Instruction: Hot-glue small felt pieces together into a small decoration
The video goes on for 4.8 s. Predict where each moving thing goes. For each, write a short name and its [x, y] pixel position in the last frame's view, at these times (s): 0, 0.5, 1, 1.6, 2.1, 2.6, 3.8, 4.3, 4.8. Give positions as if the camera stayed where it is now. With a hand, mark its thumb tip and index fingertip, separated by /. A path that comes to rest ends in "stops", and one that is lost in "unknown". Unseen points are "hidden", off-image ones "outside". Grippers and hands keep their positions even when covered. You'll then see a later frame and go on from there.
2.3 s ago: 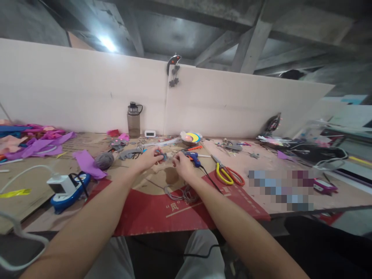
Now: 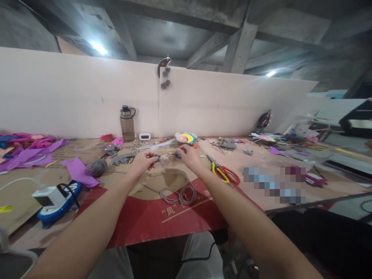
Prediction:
blue hot glue gun: [179, 155] [182, 155] [179, 152] [175, 149] [170, 151] [170, 152] [170, 152] [170, 152] [176, 150]
left hand: [160, 158]/[158, 158] [158, 156]/[154, 156] [156, 155]/[154, 156] [153, 155]/[149, 155] [153, 155]/[150, 155] [153, 155]/[150, 155] [153, 155]/[150, 155] [154, 155]/[150, 155] [152, 155]/[148, 154]
right hand: [177, 152]/[177, 154] [183, 158]/[186, 159] unknown

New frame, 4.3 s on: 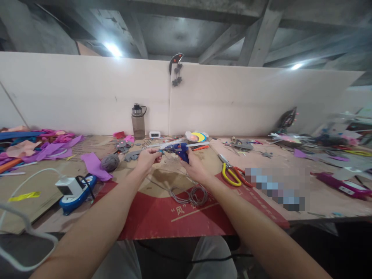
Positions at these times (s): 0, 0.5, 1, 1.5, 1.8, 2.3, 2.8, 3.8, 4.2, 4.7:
small teal and gray felt decoration: [160, 153] [160, 152] [164, 151] [165, 151] [167, 155] [171, 158] stops
blue hot glue gun: [180, 150] [186, 148] [190, 153] [194, 157] hidden hidden hidden hidden hidden hidden
left hand: [163, 152]/[160, 152] [161, 152]/[157, 151] [164, 150]/[162, 150] [165, 151]/[163, 151] [169, 154]/[166, 153] [172, 157]/[172, 157] [175, 156]/[175, 156] [173, 156]/[171, 158] [172, 155]/[170, 156] [172, 155]/[170, 155]

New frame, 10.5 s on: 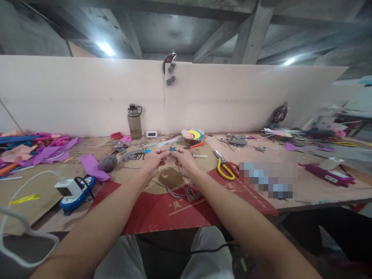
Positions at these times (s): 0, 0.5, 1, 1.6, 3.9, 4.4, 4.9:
small teal and gray felt decoration: [172, 150] [169, 151] [168, 153] [147, 141] [150, 142] [150, 144] [154, 144]
coiled gray cord: [186, 191] [187, 191] [186, 191] [187, 190] [180, 186] stops
left hand: [171, 152]/[169, 153] [169, 151]/[167, 153] [169, 152]/[167, 154] [146, 143]/[145, 143] [149, 144]/[149, 143] [148, 145]/[149, 145] [151, 144]/[151, 145]
right hand: [170, 152]/[175, 154] [172, 152]/[176, 146] [172, 153]/[171, 149] [165, 153]/[165, 158] unknown

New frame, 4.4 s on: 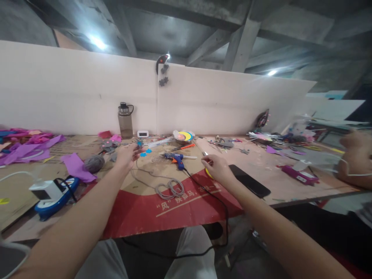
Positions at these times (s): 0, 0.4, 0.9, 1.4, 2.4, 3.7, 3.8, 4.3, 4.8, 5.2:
small teal and gray felt decoration: [140, 144] [144, 144] [145, 145] [147, 146] [151, 148] stops
blue hot glue gun: [176, 159] [173, 156] [180, 140] [171, 144] [169, 147] [168, 149] stops
left hand: [138, 145]/[138, 145] [141, 144]/[141, 146] [143, 145]/[142, 147] [145, 146]/[144, 148] [149, 148]/[150, 149] stops
right hand: [203, 160]/[202, 160] [174, 162]/[177, 163] [179, 150]/[178, 144] [173, 154]/[171, 150] [170, 155]/[170, 149] [170, 158]/[169, 151] stops

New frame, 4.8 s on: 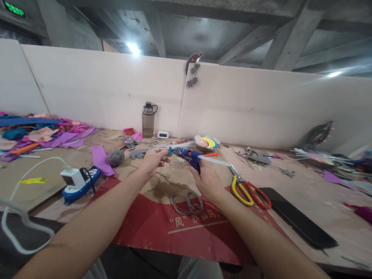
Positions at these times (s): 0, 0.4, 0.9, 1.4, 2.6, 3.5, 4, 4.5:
small teal and gray felt decoration: [170, 151] [171, 152] [166, 149] [170, 146] [172, 153] [174, 160] stops
blue hot glue gun: [190, 156] [190, 156] [201, 153] [206, 166] stops
left hand: [170, 152]/[168, 153] [171, 153]/[169, 154] [165, 151]/[163, 151] [167, 147]/[166, 148] [171, 153]/[168, 156] [173, 159]/[173, 160] [175, 155]/[174, 158] [172, 160]/[172, 162]
right hand: [191, 165]/[191, 159] [190, 165]/[190, 159] [199, 158]/[197, 158] [195, 157]/[197, 158] [176, 156]/[175, 157] [178, 155]/[176, 156] [179, 156]/[179, 157] [176, 157]/[175, 160]

